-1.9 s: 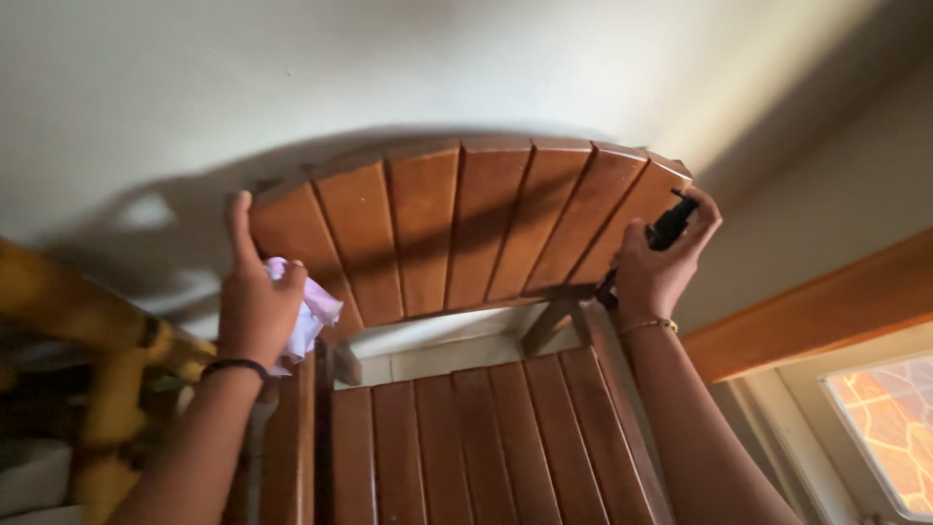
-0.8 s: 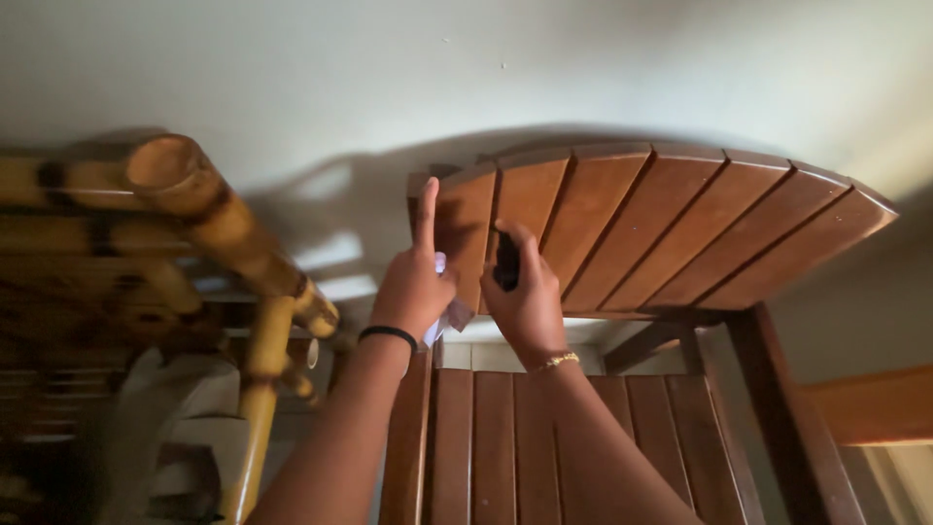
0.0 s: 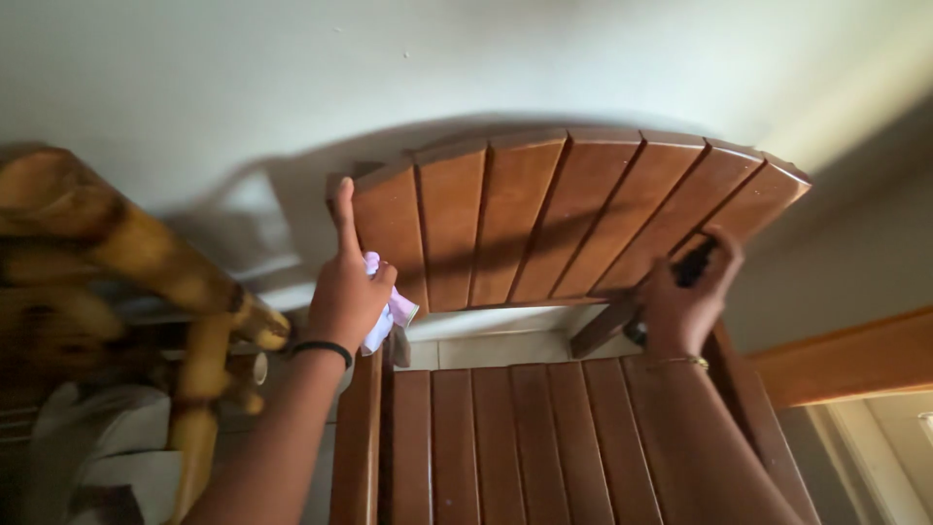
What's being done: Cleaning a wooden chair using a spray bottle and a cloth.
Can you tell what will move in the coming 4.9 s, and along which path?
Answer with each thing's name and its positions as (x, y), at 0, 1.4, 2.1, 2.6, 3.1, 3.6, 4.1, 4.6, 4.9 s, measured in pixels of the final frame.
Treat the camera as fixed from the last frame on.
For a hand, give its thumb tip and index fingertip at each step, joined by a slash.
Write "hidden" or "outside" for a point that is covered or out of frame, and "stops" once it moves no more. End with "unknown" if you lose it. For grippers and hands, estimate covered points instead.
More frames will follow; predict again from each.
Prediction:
black spray bottle: (682, 274) (668, 315) (554, 350) (520, 412) (504, 419) (486, 427) stops
light purple cloth: (386, 308) (415, 331) (473, 328) (475, 345) (487, 359) (525, 349) (457, 176) (419, 182) (405, 225)
left hand: (383, 269)/(339, 184) (405, 327)/(397, 296) (454, 319)/(443, 300) (470, 341)/(456, 341) (487, 361)/(466, 355) (522, 328)/(528, 303) (352, 261)/(346, 219) (310, 168)/(345, 144) (305, 161)/(324, 128)
right hand: (651, 262)/(696, 229) (646, 296)/(674, 272) (520, 339)/(541, 301) (502, 417)/(515, 390) (497, 443)/(512, 416) (540, 318)/(507, 290) (467, 194)/(466, 139) (409, 229)/(374, 202) (395, 248)/(368, 236)

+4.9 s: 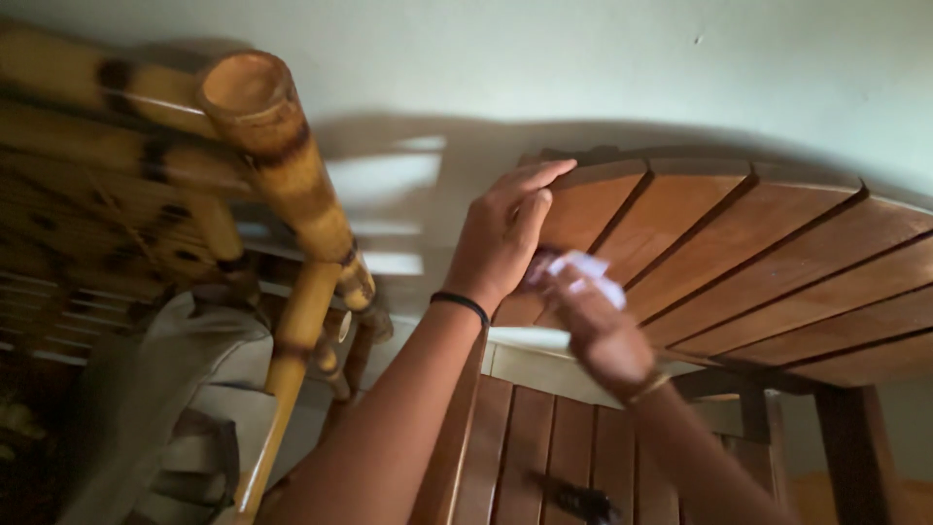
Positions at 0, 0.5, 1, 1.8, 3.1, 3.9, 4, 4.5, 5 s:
light purple cloth: (580, 277) (574, 142) (564, 170) (778, 60) (931, 138) (515, 278) (505, 303) (663, 120) (594, 118)
left hand: (539, 194)/(564, 163) (520, 138)/(526, 130) (508, 122)/(549, 69) (529, 85)/(556, 64) (533, 94)/(540, 66) (501, 110)/(543, 67) (503, 110)/(546, 66) (485, 96)/(524, 71) (515, 47)/(508, 63)
right hand: (558, 297)/(538, 277) (581, 161)/(565, 127) (553, 205)/(537, 173) (755, 59)/(830, 10) (925, 130)/outside (497, 311)/(473, 303) (493, 328)/(472, 320) (589, 184)/(597, 142) (567, 163)/(532, 137)

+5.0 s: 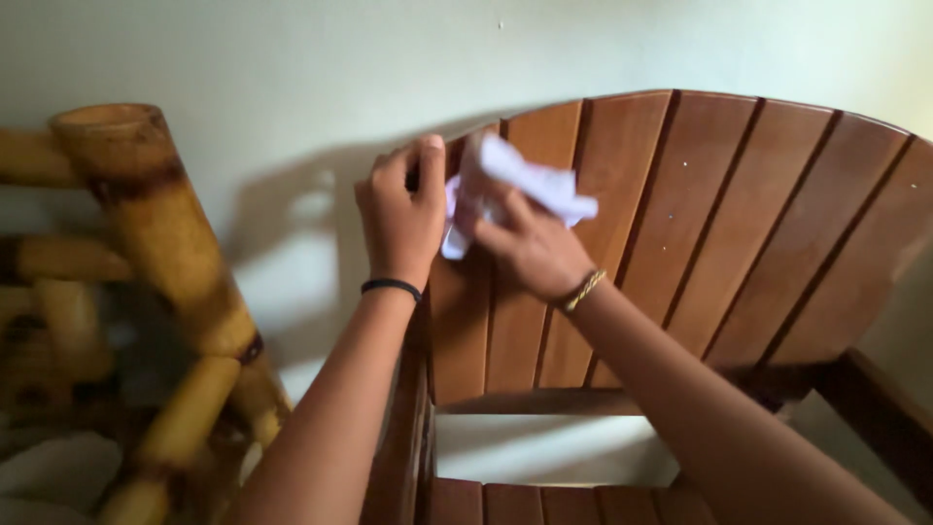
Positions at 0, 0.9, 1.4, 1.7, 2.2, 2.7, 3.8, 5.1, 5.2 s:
light purple cloth: (510, 190) (535, 190) (635, 50) (567, 236) (600, 230) (636, 139) (674, 269) (657, 294) (676, 262)
left hand: (430, 137)/(430, 158) (456, 101)/(451, 90) (465, 102)/(454, 82) (463, 103)/(453, 86) (457, 95)/(451, 78) (481, 139)/(524, 72) (548, 201)/(567, 123) (542, 191)/(570, 120) (537, 192)/(568, 121)
right hand: (502, 231)/(466, 215) (525, 230)/(498, 203) (563, 82)/(546, 41) (559, 278)/(530, 256) (573, 221)/(536, 237) (624, 189)/(587, 122) (639, 298)/(638, 252) (614, 313)/(639, 267) (626, 283)/(659, 231)

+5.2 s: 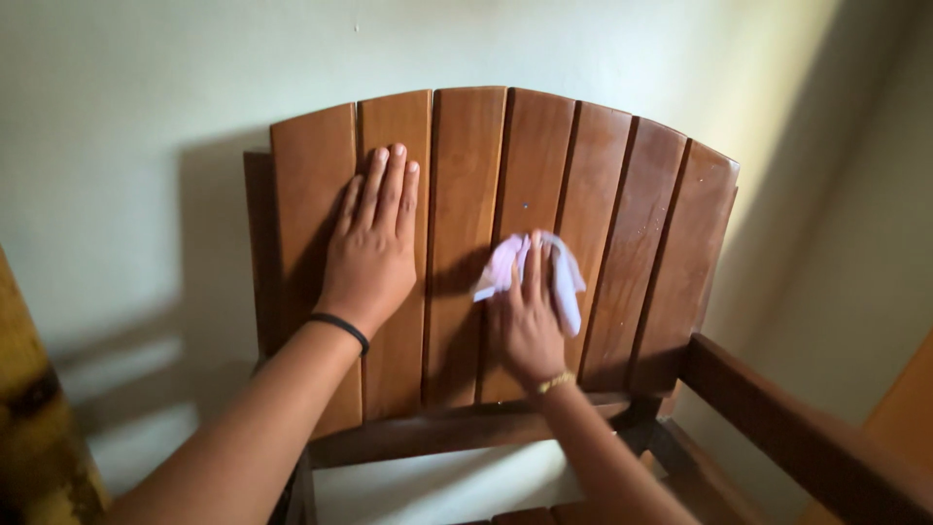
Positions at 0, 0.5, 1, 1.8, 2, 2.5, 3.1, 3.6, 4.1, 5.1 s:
light purple cloth: (532, 273) (553, 146) (547, 278) (623, 277) (638, 267) (679, 149) (640, 309) (669, 184) (602, 386) (424, 410)
left hand: (394, 223)/(409, 159) (398, 218)/(411, 157) (398, 218)/(411, 156) (395, 221)/(408, 159) (398, 219)/(413, 155) (403, 223)/(419, 163) (401, 220)/(413, 158) (397, 225)/(409, 165) (393, 219)/(405, 159) (345, 206)/(387, 158)
right hand: (495, 298)/(513, 248) (503, 166)/(538, 110) (504, 296)/(537, 249) (572, 289)/(595, 264) (586, 281)/(603, 268) (627, 147)/(659, 114) (594, 319)/(613, 299) (613, 201)/(651, 162) (579, 391)/(605, 368) (417, 433)/(392, 421)

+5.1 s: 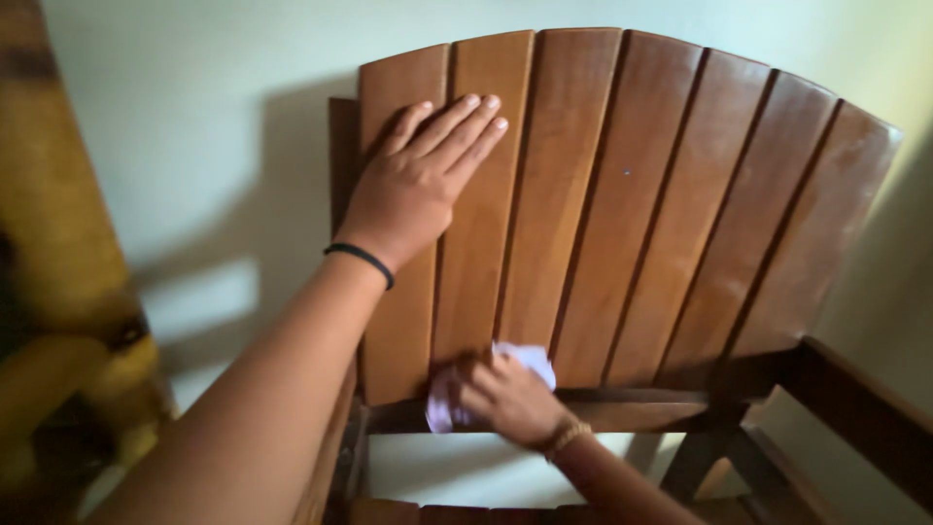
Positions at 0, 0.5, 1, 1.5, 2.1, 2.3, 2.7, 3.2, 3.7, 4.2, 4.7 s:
light purple cloth: (488, 382) (551, 127) (486, 108) (472, 287) (516, 96) (520, 139) (486, 408) (424, 328) (440, 313) (540, 194) (544, 259)
left hand: (446, 163)/(498, 114) (390, 138)/(392, 66) (393, 127)/(367, 67) (393, 123)/(362, 70) (388, 131)/(353, 80) (390, 130)/(355, 78) (390, 124)/(355, 73) (401, 128)/(345, 59) (434, 160)/(450, 96) (439, 175)/(448, 108) (470, 315)/(475, 238)
right hand: (478, 403)/(456, 388) (538, 90)/(536, 73) (450, 119)/(444, 78) (443, 328)/(431, 291) (530, 67)/(499, 45) (510, 155)/(503, 133) (491, 425)/(471, 406) (446, 345)/(425, 307) (465, 341)/(446, 300) (570, 221)/(550, 166) (557, 285)/(549, 246)

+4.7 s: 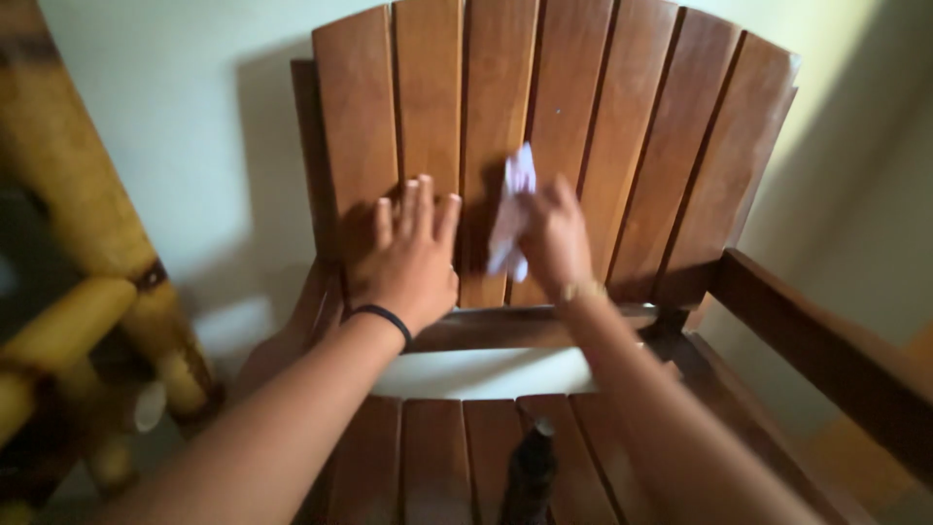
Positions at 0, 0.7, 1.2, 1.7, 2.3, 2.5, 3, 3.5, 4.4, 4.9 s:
light purple cloth: (513, 213) (636, 74) (543, 353) (641, 113) (638, 110) (615, 221) (597, 262) (642, 170) (663, 180) (671, 143)
left hand: (444, 268)/(444, 195) (457, 334)/(494, 285) (450, 321)/(491, 272) (458, 328)/(495, 270) (454, 325)/(492, 271) (451, 321)/(491, 273) (452, 327)/(488, 288) (452, 327)/(484, 291) (451, 324)/(484, 287) (456, 329)/(491, 285)
right hand: (528, 237)/(516, 200) (610, 49)/(609, 13) (558, 353)/(556, 330) (642, 111)/(652, 84) (627, 112)/(649, 81) (594, 251)/(597, 202) (622, 247)/(595, 255) (623, 211)/(675, 142) (682, 199)/(665, 166) (678, 148)/(677, 117)

